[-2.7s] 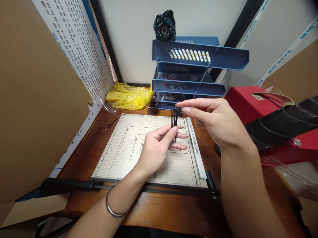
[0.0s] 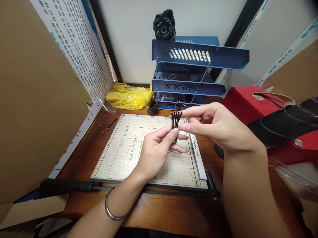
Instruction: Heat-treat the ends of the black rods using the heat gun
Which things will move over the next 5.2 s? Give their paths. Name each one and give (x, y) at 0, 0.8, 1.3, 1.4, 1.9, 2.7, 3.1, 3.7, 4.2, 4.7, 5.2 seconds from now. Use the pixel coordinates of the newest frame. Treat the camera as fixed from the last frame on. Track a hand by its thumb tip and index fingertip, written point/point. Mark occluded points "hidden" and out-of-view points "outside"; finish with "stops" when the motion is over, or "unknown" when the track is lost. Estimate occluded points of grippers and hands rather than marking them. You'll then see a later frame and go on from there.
small bunch of thin black rods: (175, 126) (172, 123) (174, 124) (173, 123) (175, 125) (175, 125) (175, 127) (182, 129) (176, 127) stops
left hand: (180, 127)/(186, 127) (177, 126)/(182, 125) (181, 128)/(186, 127) (180, 127)/(185, 126) (180, 128)/(185, 127) (179, 128)/(185, 129) (183, 131)/(189, 137) (187, 135)/(197, 146) (182, 131)/(190, 135) (181, 130)/(188, 132) (184, 131)/(190, 131)
right hand: (176, 129)/(171, 120) (174, 114)/(181, 125) (169, 145)/(180, 144) (166, 151)/(173, 145) (167, 142)/(163, 133) (183, 113)/(185, 116) (165, 168)/(151, 138) (160, 165)/(152, 149) (170, 133)/(168, 132) (169, 127)/(181, 138) (168, 129)/(173, 130)

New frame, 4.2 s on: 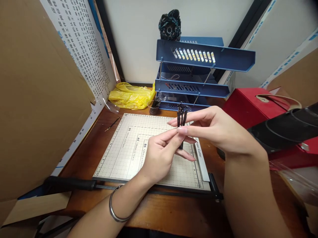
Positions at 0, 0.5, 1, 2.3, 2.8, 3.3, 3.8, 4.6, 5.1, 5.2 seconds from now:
left hand: (187, 132)/(195, 136) (186, 131)/(192, 133) (189, 132)/(194, 132) (188, 132)/(182, 119) (188, 132)/(183, 121) (188, 132)/(182, 121) (186, 131)/(184, 118) (184, 129)/(187, 127) (185, 129)/(188, 130) (183, 128)/(188, 130)
right hand: (176, 133)/(173, 132) (174, 127)/(185, 139) (174, 130)/(178, 131) (181, 113)/(181, 110) (181, 115)/(182, 116) (178, 113)/(181, 115) (178, 112)/(180, 114) (177, 126)/(185, 127) (177, 126)/(182, 131) (178, 125)/(183, 134)

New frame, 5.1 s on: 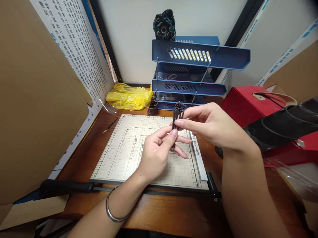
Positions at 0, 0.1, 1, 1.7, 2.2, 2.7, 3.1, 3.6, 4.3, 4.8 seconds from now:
small bunch of thin black rods: (176, 126) (176, 126) (181, 128) (183, 129) (158, 119) (152, 136) (153, 140) (155, 136) (158, 141) (157, 141)
left hand: (180, 128)/(184, 129) (179, 128)/(184, 130) (185, 133)/(189, 135) (182, 134)/(187, 133) (152, 125)/(156, 112) (155, 122)/(165, 145) (161, 124)/(170, 148) (160, 124)/(167, 149) (166, 129)/(169, 152) (162, 129)/(169, 154)
right hand: (172, 126)/(178, 131) (173, 125)/(178, 134) (176, 118)/(175, 121) (182, 117)/(200, 130) (171, 104)/(178, 124) (159, 122)/(171, 142) (160, 128)/(170, 149) (165, 115)/(178, 136) (164, 106)/(170, 131) (167, 125)/(177, 149)

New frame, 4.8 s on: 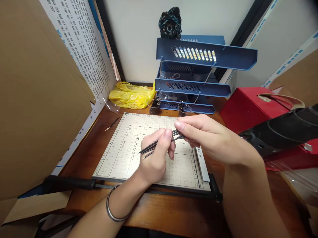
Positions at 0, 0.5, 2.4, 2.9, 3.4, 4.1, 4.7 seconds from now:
small bunch of thin black rods: (161, 141) (163, 145) (169, 166) (163, 173) (166, 166) (173, 135) (168, 116)
right hand: (172, 124)/(181, 149) (170, 128)/(185, 147) (171, 169)/(178, 171) (167, 171)/(175, 181) (167, 170)/(178, 175) (171, 126)/(191, 142) (170, 138)/(151, 125)

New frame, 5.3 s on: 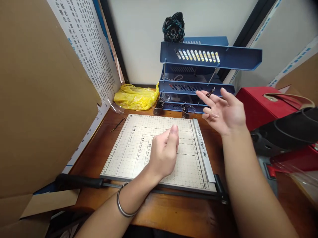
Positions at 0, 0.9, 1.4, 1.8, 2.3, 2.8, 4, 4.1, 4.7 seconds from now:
small bunch of thin black rods: (210, 94) (197, 103) hidden hidden hidden hidden hidden hidden hidden
left hand: (175, 125)/(176, 150) (182, 129)/(180, 155) (191, 139)/(176, 153) (193, 145)/(180, 157) (193, 149)/(181, 159) (193, 149)/(181, 158) (193, 151)/(183, 159) (193, 152)/(183, 159) (186, 154)/(183, 159)
right hand: (217, 89)/(203, 93) (201, 97)/(192, 100) (193, 103)/(193, 105) (190, 103)/(192, 108) (188, 109)/(185, 109) (188, 108)/(183, 108) (181, 106)/(185, 104) (182, 101)/(187, 99) (150, 110)/(162, 100)

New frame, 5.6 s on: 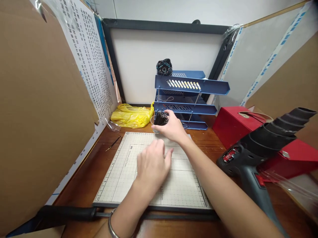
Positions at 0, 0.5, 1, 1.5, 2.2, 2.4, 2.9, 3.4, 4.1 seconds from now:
clear cup of black rods: (160, 122) (169, 145) (173, 154) (171, 153) (171, 153) (169, 151) (178, 159) (183, 155) (185, 155)
left hand: (169, 151)/(163, 154) (169, 151)/(163, 137) (174, 158)/(173, 146) (175, 158)/(172, 146) (174, 157)/(171, 145) (177, 157)/(171, 142) (189, 174)/(185, 146) (183, 160)/(187, 155) (178, 156)/(183, 153)
right hand: (152, 127)/(164, 111) (161, 153)/(171, 132) (172, 153)/(174, 151) (173, 155)/(178, 152) (171, 156)/(177, 160) (184, 155)/(182, 149) (172, 167)/(170, 152) (174, 159)/(178, 146) (173, 157)/(178, 147)

